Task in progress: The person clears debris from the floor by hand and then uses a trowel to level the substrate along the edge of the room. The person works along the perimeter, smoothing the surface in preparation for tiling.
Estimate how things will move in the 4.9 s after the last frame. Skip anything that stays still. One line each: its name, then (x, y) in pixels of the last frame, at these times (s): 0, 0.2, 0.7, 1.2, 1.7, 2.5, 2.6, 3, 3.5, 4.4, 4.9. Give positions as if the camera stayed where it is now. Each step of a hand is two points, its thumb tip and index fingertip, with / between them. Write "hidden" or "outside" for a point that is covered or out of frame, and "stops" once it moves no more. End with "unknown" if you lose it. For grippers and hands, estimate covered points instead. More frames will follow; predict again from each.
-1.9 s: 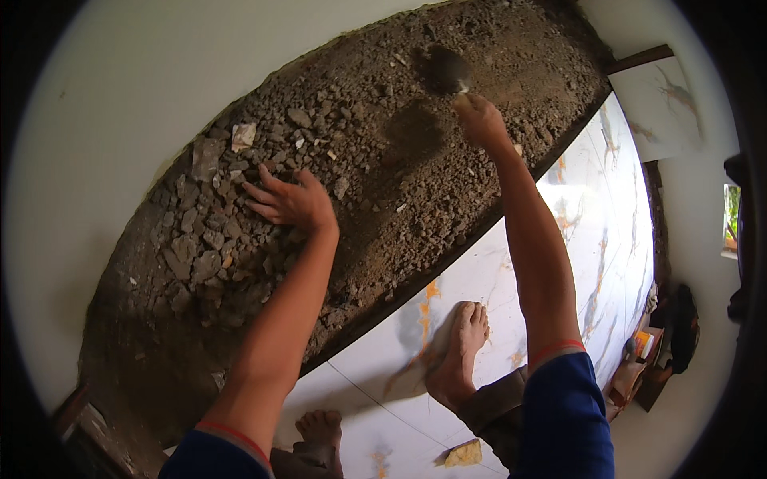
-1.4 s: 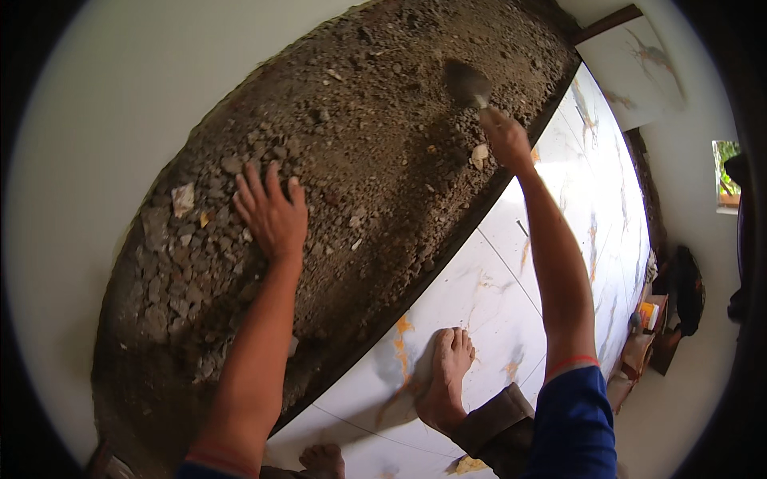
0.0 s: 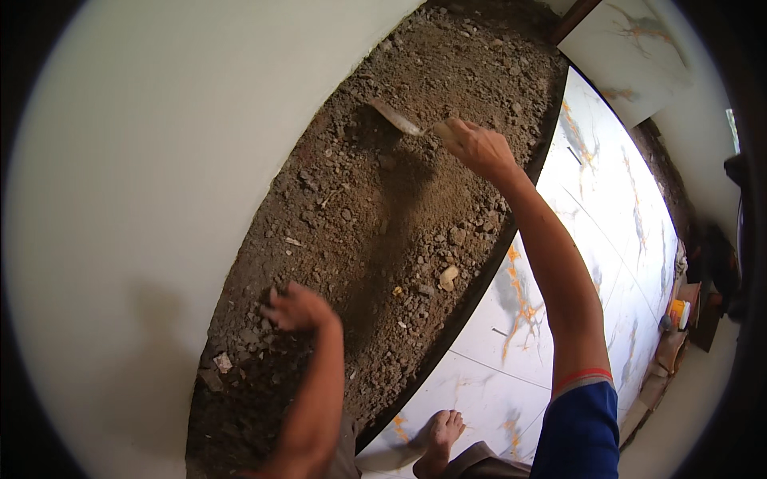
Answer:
metal trowel with wooden handle: (403, 121) (460, 89) (457, 45) (441, 33) (486, 56) (480, 65) (479, 65) (495, 62) (524, 75) (488, 117) (523, 122)
right hand: (457, 137)/(457, 119) (487, 108)/(487, 95) (476, 59)/(477, 52) (471, 55)/(467, 48) (499, 68)/(494, 59) (501, 87)/(495, 74) (502, 89)/(494, 75) (511, 84)/(508, 70) (526, 88)/(536, 87) (507, 162)/(511, 144) (524, 150)/(528, 133)

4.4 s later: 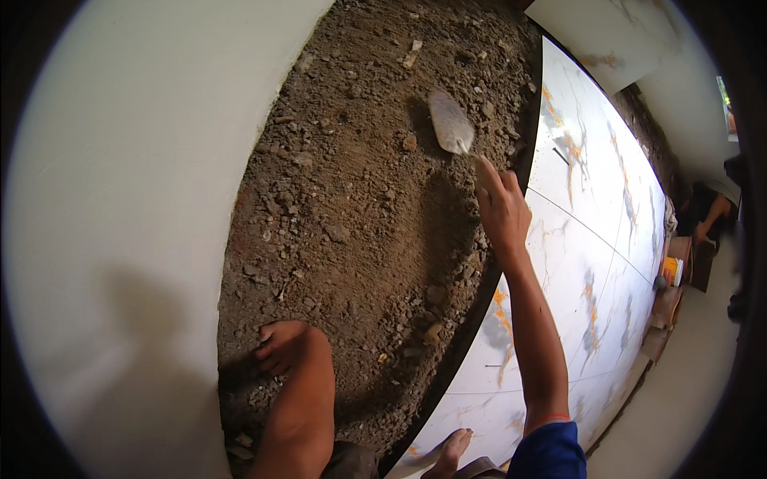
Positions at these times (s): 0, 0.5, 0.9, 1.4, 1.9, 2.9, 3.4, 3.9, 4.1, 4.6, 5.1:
metal trowel with wooden handle: (453, 128) (498, 130) (495, 146) (388, 196) (329, 266) (292, 467) (334, 458) (291, 442) (292, 472) (260, 443) (254, 452)
right hand: (483, 184)/(486, 160) (502, 166)/(505, 142) (504, 195)/(515, 173) (431, 233)/(429, 203) (370, 297)/(360, 272) (324, 471)/(313, 466) (366, 471)/(366, 460) (317, 455)/(316, 444) (325, 478)/(316, 472) (289, 451)/(286, 448) (261, 462)/(267, 453)

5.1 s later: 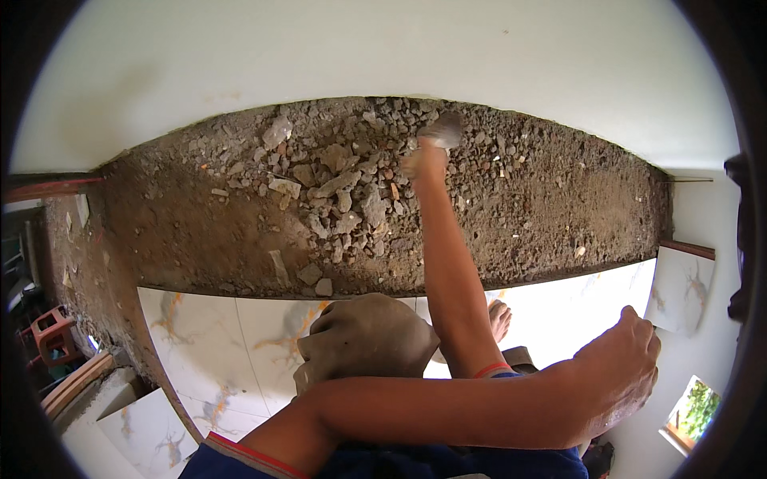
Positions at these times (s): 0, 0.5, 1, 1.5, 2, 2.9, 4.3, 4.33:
metal trowel with wooden handle: (442, 133) (430, 137) (494, 155) (389, 213) (354, 232) (339, 186) (500, 235) (509, 239)
left hand: (621, 381)/(612, 377) (625, 387)/(613, 377) (609, 390)/(605, 372) (604, 399)/(591, 393) (609, 402)/(611, 377) (606, 394)/(621, 362) (590, 395)/(590, 378) (592, 395)/(592, 378)
right hand: (413, 140)/(415, 148) (387, 154)/(394, 160) (453, 180)/(467, 177) (383, 238)/(393, 229) (409, 254)/(422, 247) (328, 215)/(344, 202) (480, 253)/(483, 253) (492, 255)/(491, 256)

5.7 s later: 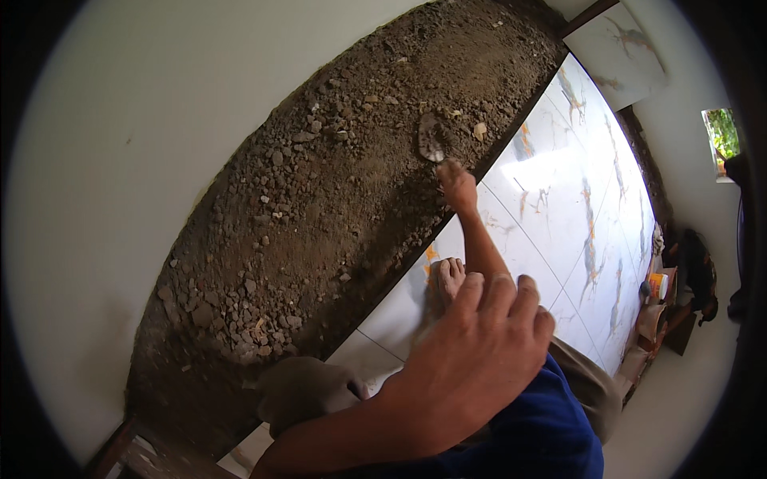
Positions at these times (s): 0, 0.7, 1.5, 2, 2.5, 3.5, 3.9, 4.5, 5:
metal trowel with wooden handle: (431, 141) (502, 122) (318, 167) (266, 170) (238, 194) (237, 216) (241, 212) (280, 156) (335, 109)
left hand: (526, 352)/(524, 313) (444, 330)/(431, 294) (475, 353)/(454, 305) (488, 368)/(477, 344) (488, 395)/(477, 369) (507, 388)/(491, 356) (511, 373)/(497, 344) (528, 367)/(513, 344) (546, 345)/(536, 325)
right hand: (439, 165)/(448, 160) (484, 151)/(499, 139) (336, 208)/(332, 183) (258, 200)/(269, 185) (233, 218)/(246, 208) (244, 237)/(258, 221) (257, 241)/(264, 218) (257, 192)/(275, 177) (322, 155)/(335, 136)

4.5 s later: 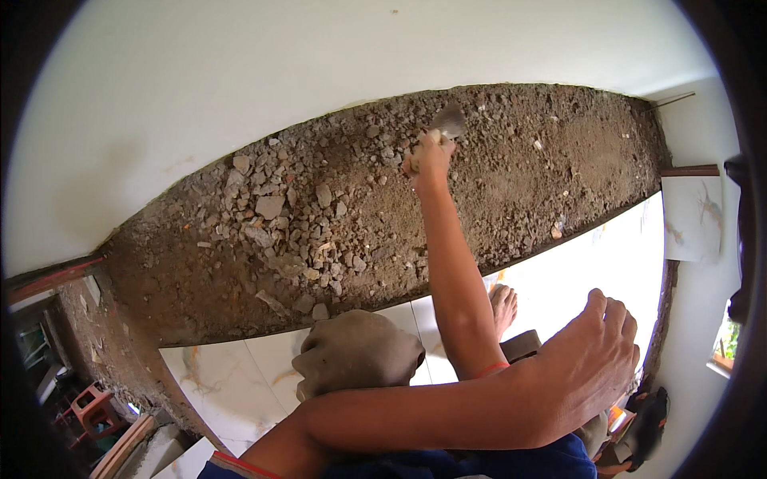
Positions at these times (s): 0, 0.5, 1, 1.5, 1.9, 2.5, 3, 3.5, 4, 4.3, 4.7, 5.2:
metal trowel with wooden handle: (447, 125) (500, 121) (299, 206) (326, 242) (333, 216) (370, 191) (402, 170) (396, 163) (391, 156) (427, 152) (460, 222) (430, 252)
left hand: (602, 363)/(596, 346) (603, 362)/(600, 347) (627, 285)/(621, 270) (639, 275)/(628, 256) (642, 274)/(623, 249) (593, 223)/(543, 195) (564, 299)/(544, 284) (325, 412)/(284, 390) (163, 409)/(134, 375) (162, 345)/(149, 316) (163, 323)/(158, 280) (193, 362)/(190, 315)
right hand: (412, 138)/(427, 137) (469, 147)/(484, 140) (315, 252)/(317, 225) (397, 292)/(401, 271) (395, 271)/(397, 251) (448, 177)/(452, 170) (424, 174)/(429, 163) (437, 161)/(444, 156) (442, 159)/(450, 153) (453, 154)/(459, 148) (429, 245)/(439, 251) (264, 307)/(283, 308)

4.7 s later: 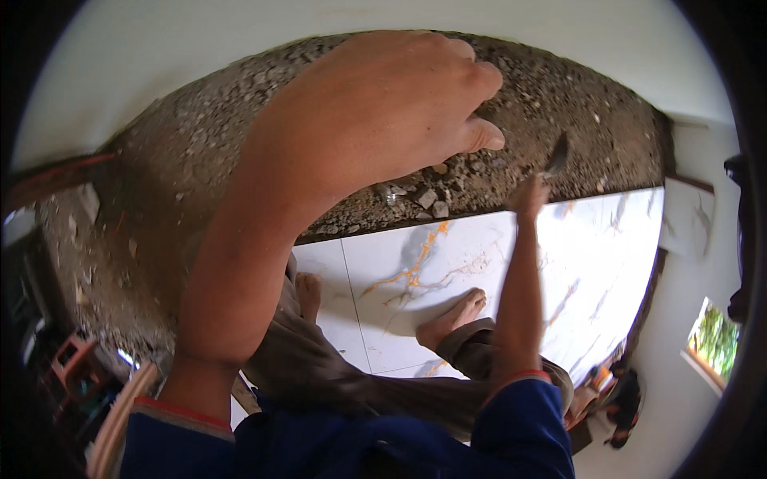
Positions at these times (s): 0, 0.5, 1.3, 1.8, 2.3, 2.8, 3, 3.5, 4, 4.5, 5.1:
metal trowel with wooden handle: (556, 158) (530, 177) (485, 208) (424, 206) (367, 185) (414, 83) (384, 101) (278, 109) (255, 115) (341, 92) (333, 136)
left hand: (490, 146)/(469, 93) (544, 198)/(528, 145) (527, 364)/(525, 349) (518, 376)/(521, 358) (534, 355)/(535, 341) (541, 343)/(538, 330) (556, 326)/(553, 311) (581, 303)/(564, 292) (561, 280)/(539, 266) (499, 253)/(483, 235) (548, 301)/(545, 281)
right hand: (531, 171)/(530, 180) (367, 208)/(384, 212) (451, 202)/(464, 215) (389, 210)/(409, 217) (346, 219)/(366, 207) (406, 110)/(422, 102) (395, 128)/(408, 121) (279, 140)/(293, 128) (253, 141)/(267, 130) (339, 140)/(349, 126) (333, 187)/(345, 170)

